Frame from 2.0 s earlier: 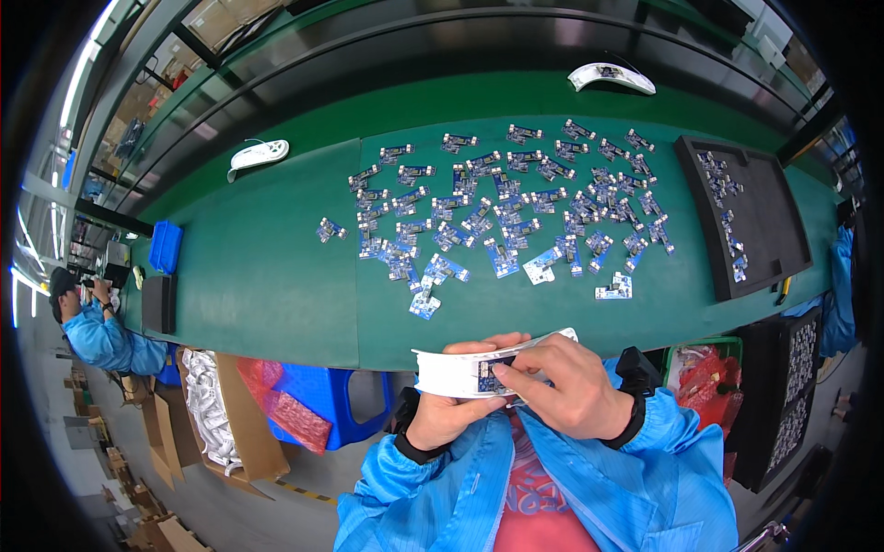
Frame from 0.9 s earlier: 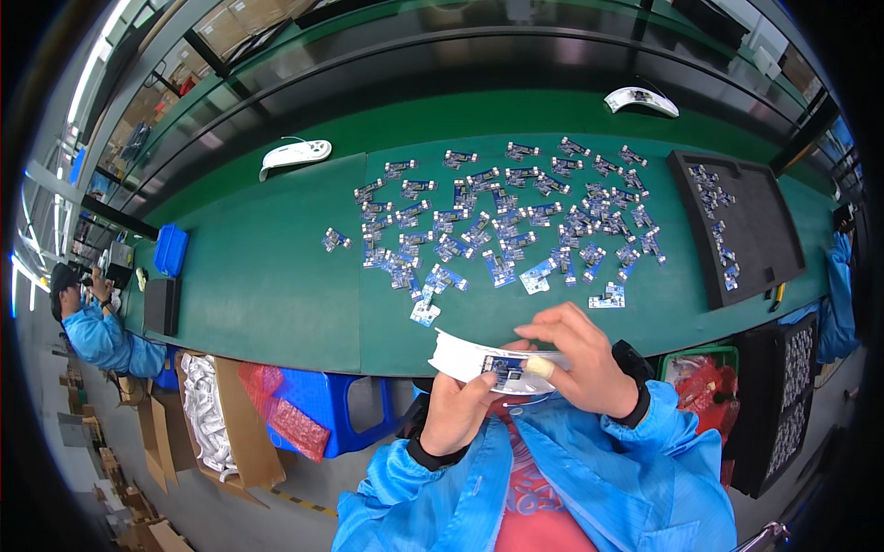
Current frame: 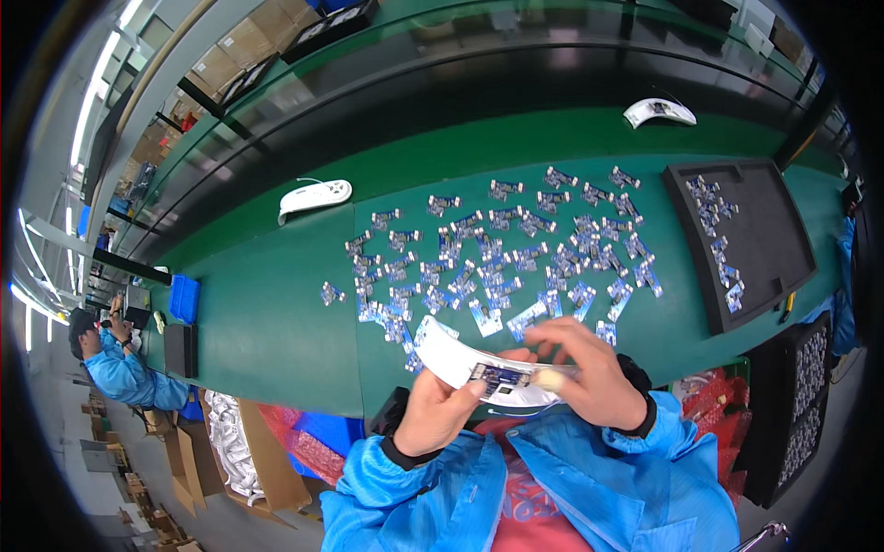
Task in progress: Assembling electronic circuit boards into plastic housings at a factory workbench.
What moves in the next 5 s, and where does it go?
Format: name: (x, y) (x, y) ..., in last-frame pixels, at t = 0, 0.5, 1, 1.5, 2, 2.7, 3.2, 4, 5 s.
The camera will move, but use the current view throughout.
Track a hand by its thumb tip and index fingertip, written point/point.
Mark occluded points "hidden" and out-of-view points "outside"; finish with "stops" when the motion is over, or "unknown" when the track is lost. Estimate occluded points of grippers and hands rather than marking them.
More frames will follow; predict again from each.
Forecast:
white curved plastic housing: (486, 373) (437, 128) (459, 115) (505, 113) stops
white curved plastic housing: (315, 197) (315, 197) (315, 197) (371, 183) (367, 177) (325, 408) (326, 435) (432, 437) (460, 423)
small blue circuit board: (497, 377) (416, 121) (443, 109) (484, 104) stops
small blue circuit board: (419, 365) (419, 365) (419, 365) (419, 365) (419, 365) (420, 363) (415, 360) (451, 439) (473, 424)
left hand: (481, 377)/(497, 344) (399, 153)/(407, 148) (424, 134)/(434, 139) (325, 194)/(340, 198) (326, 188)/(345, 181) (303, 424)/(311, 390) (327, 441)/(328, 406) (485, 453)/(464, 403) (470, 423)/(480, 395)
right hand: (537, 377)/(533, 336) (601, 320)/(595, 305) (593, 311)/(585, 300) (588, 316)/(577, 306) (575, 327)/(567, 317) (450, 369)/(439, 357) (442, 357)/(425, 349) (488, 444)/(462, 429) (507, 412)/(495, 386)

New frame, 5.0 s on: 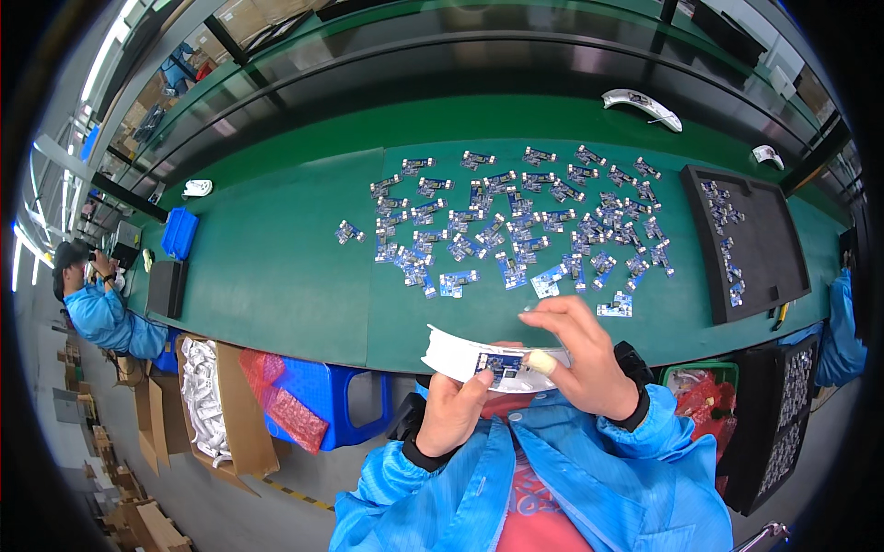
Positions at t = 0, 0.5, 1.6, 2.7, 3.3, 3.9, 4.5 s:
white curved plastic housing: (486, 363) (471, 288) (660, 108) stops
white curved plastic housing: (197, 188) (197, 188) (197, 188) (246, 169) (443, 362) (436, 397) (426, 393)
small blue circuit board: (499, 366) (462, 273) (524, 93) stops
small blue circuit board: (457, 283) (457, 283) (457, 283) (457, 283) (457, 283) (454, 283) (471, 400)
left hand: (489, 371)/(500, 342) (438, 287)/(450, 259) (308, 190)/(310, 189) (242, 178)/(242, 173) (474, 377)/(466, 336) (457, 420)/(443, 370) (480, 421)/(465, 361)
right hand: (534, 357)/(525, 326) (575, 298)/(587, 255) (531, 364)/(524, 346) (530, 346)/(530, 336) (516, 375)/(505, 354) (475, 298)/(465, 281) (496, 397)/(474, 379)

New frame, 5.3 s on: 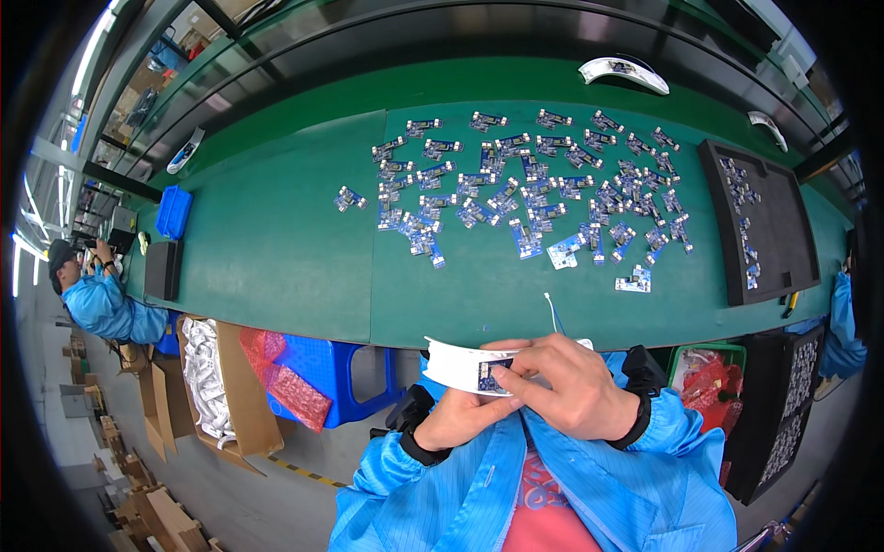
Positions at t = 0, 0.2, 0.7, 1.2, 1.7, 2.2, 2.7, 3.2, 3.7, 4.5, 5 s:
white curved plastic housing: (479, 368) (479, 367) (469, 356) (476, 351) (500, 355) (380, 155) (408, 65) (375, 88) stops
small blue circuit board: (495, 374) (497, 372) (495, 356) (507, 346) (505, 348) (380, 158) (404, 68) hidden hidden hidden hidden
pink bubble wrap: (286, 382) (286, 382) (286, 382) (286, 382) (286, 382) (286, 382) (286, 382) (286, 382) (286, 382) (304, 388) (314, 420)
blue circuit board panel: hidden hidden hidden hidden hidden hidden hidden hidden hidden (313, 391) (329, 424)
left hand: (524, 401)/(520, 347) (522, 403)/(524, 351) (493, 361)/(508, 330) (505, 356)/(515, 330) (491, 352)/(512, 327) (359, 160)/(389, 147) (385, 64)/(396, 65) (337, 184)/(345, 172) (321, 408)/(310, 421) (334, 393)/(311, 402) (354, 442)/(304, 425)
right hand: (528, 389)/(510, 369) (525, 386)/(508, 370) (519, 374)/(501, 354) (529, 366)/(513, 348) (541, 349)/(532, 326) (551, 314)/(544, 285) (539, 309)/(530, 300) (544, 321)/(530, 314) (503, 357)/(497, 346) (324, 386)/(304, 357) (328, 386)/(298, 374)

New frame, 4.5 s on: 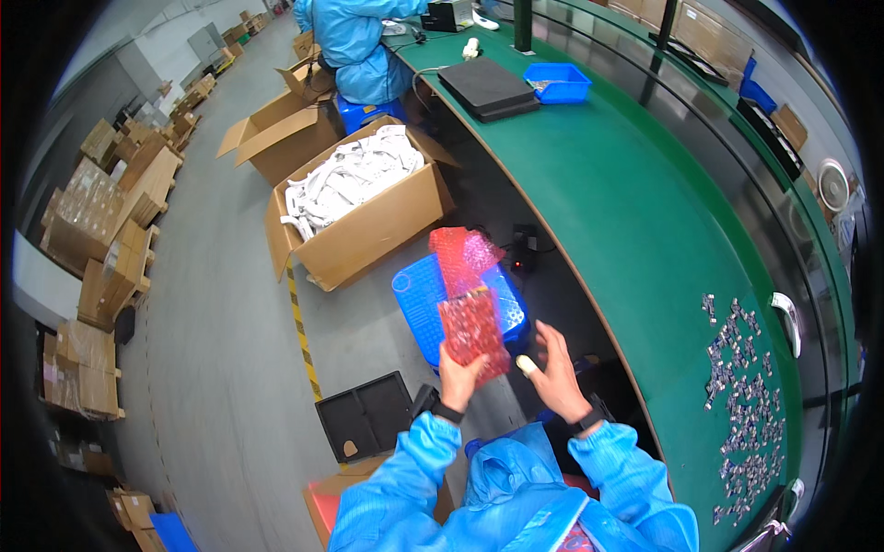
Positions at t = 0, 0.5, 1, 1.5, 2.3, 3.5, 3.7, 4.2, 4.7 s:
pink bubble wrap: (471, 320) (507, 382) (551, 443) (621, 515) hidden outside outside outside outside
blue circuit board panel: (472, 331) (507, 397) (527, 438) (588, 466) (627, 484) (586, 247) (608, 237) hidden hidden
yellow backing card: hidden (528, 344) (576, 447) (644, 494) outside (628, 312) (643, 286) hidden hidden
left hand: (487, 356)/(457, 334) (513, 435)/(475, 364) (500, 472)/(541, 421) (581, 452)/(607, 437) (631, 475)/(642, 470) (589, 230)/(591, 218) (619, 220)/(623, 210) (602, 192)/(606, 182) (669, 251)/(692, 250)
right hand: (524, 360)/(540, 323) (551, 376)/(546, 339) (606, 469)/(605, 459) outside unknown

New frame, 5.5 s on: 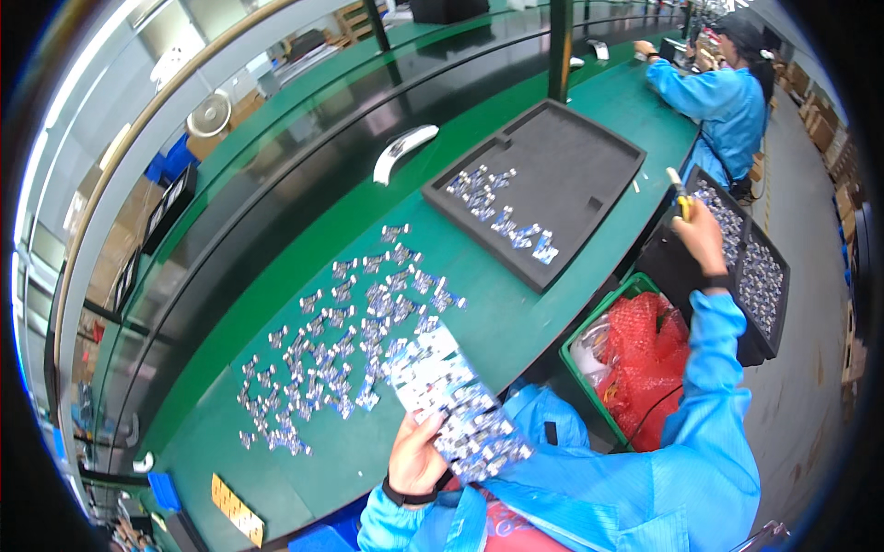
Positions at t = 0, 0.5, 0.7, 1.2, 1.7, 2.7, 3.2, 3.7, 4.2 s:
blue circuit board panel: (456, 400) (563, 390) (580, 388) (596, 388) (601, 378) (609, 377) (604, 369) (605, 365) (615, 355)
yellow and black hand tool: (681, 197) (629, 373) (640, 378) (642, 375) (645, 382) (653, 378) (650, 389) (656, 400) (677, 399)
left hand: (440, 418)/(437, 384) (562, 392)/(570, 372) (581, 389)/(587, 372) (598, 388)/(600, 372) (600, 377)/(603, 362) (607, 378)/(609, 362) (602, 370)/(603, 356) (604, 367)/(605, 352) (612, 352)/(613, 337)
right hand: (680, 220)/(687, 212) (625, 404)/(616, 387) (631, 412)/(623, 395) (625, 408)/(625, 397) (634, 417)/(629, 409) (635, 412)/(642, 405) (635, 415)/(648, 411) (637, 434)/(646, 422) (662, 437)/(660, 434)

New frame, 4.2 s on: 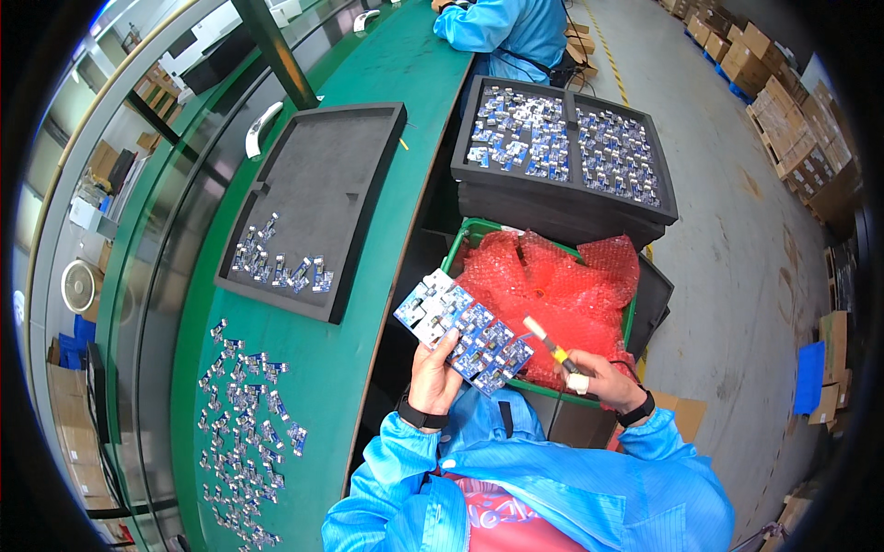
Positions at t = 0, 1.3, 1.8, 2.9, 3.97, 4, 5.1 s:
blue circuit board panel: (463, 331) (479, 365) (488, 373) (486, 364) hidden hidden hidden
yellow and black hand tool: (555, 351) (555, 334) (529, 346) (534, 354) (540, 358) stops
left hand: (455, 333)/(454, 312) (466, 355)/(475, 340) (481, 360)/(491, 348) (476, 351)/(484, 336) unknown
right hand: (564, 388)/(564, 381) (556, 372)/(557, 363) (530, 382)/(531, 371) (538, 385)/(536, 373) (546, 385)/(549, 381) (546, 387)/(549, 384) (552, 394)/(550, 378)

